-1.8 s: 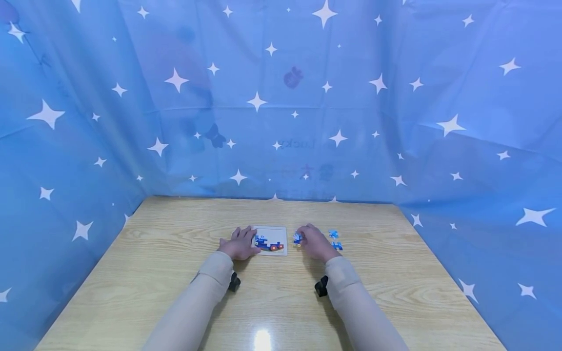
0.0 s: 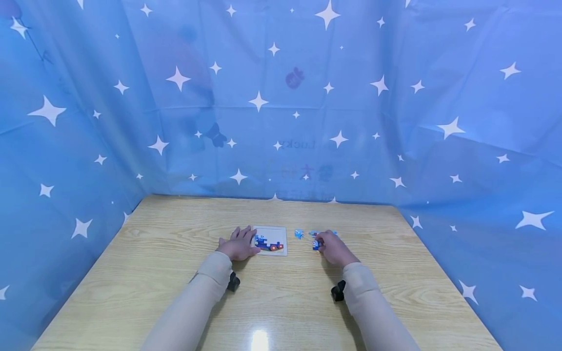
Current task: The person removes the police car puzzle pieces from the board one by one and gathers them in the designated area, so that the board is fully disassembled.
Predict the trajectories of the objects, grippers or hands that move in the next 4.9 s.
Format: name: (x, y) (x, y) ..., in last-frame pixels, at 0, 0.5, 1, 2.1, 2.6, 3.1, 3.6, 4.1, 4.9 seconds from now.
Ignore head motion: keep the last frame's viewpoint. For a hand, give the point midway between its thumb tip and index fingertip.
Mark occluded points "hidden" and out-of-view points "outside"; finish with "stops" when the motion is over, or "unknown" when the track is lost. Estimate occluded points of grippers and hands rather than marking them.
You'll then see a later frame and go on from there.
blue police car puzzle piece: (261, 240) (261, 240) (261, 240) (260, 239) (260, 239) (261, 239) (261, 239) (261, 238) (273, 236)
right hand: (325, 245) (326, 245) (313, 237) (271, 238) (268, 238) (267, 238) (267, 237) (267, 237) (278, 237)

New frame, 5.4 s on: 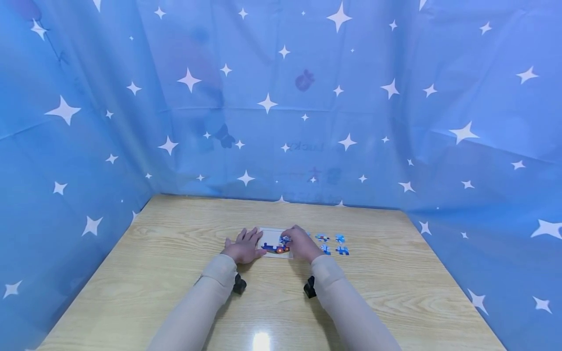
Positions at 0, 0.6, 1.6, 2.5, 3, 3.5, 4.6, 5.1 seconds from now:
blue police car puzzle piece: (285, 239) (295, 240) (307, 246) hidden hidden hidden (312, 249) (312, 249)
right hand: (291, 241) (301, 240) (314, 247) (307, 244) (291, 251) stops

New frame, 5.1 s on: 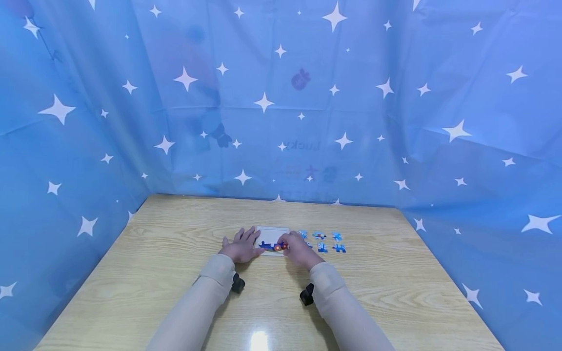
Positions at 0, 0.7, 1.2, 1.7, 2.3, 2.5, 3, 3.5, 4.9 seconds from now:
red and blue corner puzzle piece: (283, 246) (282, 245) (282, 244) (283, 246) (282, 246) (282, 247) (282, 246) (282, 246) (295, 243)
right hand: (288, 250) (288, 248) (288, 247) (289, 249) (288, 250) (288, 250) (288, 251) (288, 250) (301, 245)

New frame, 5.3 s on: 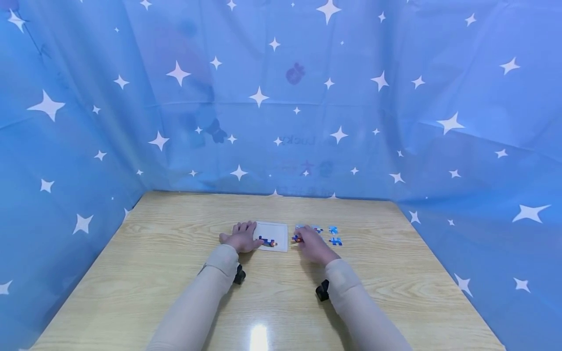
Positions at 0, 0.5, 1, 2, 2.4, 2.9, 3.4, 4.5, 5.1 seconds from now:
red and blue corner puzzle piece: (297, 239) (308, 239) (316, 241) (334, 248) (340, 253) (339, 252) hidden (338, 253) (338, 253)
right hand: (303, 240) (312, 242) (322, 243) (340, 250) (346, 255) (346, 253) (318, 241) (278, 246) (277, 246)

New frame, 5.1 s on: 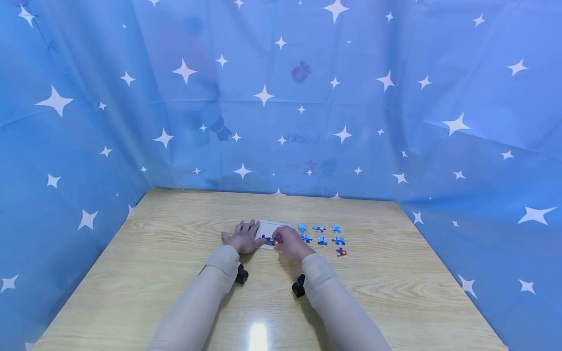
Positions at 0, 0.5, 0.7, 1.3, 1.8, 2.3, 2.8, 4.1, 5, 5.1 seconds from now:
dark blue edge puzzle piece with orange tab: (272, 241) (272, 241) (271, 240) (271, 240) (273, 240) (279, 240) (285, 242) (310, 250) (323, 252) (323, 252)
right hand: (280, 244) (281, 243) (281, 243) (281, 242) (284, 241) (289, 242) (296, 244) (320, 253) (334, 255) (334, 255)

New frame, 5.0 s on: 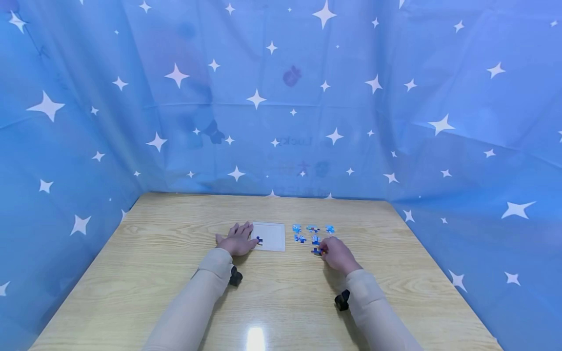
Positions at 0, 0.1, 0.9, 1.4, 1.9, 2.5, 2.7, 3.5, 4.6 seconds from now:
dark blue and yellow corner puzzle piece: (259, 240) (259, 240) (259, 240) (259, 240) (260, 240) (258, 241) (258, 241) (273, 239) (294, 246)
right hand: (328, 254) (328, 254) (327, 252) (288, 246) (266, 243) (265, 244) (264, 245) (281, 243) (301, 249)

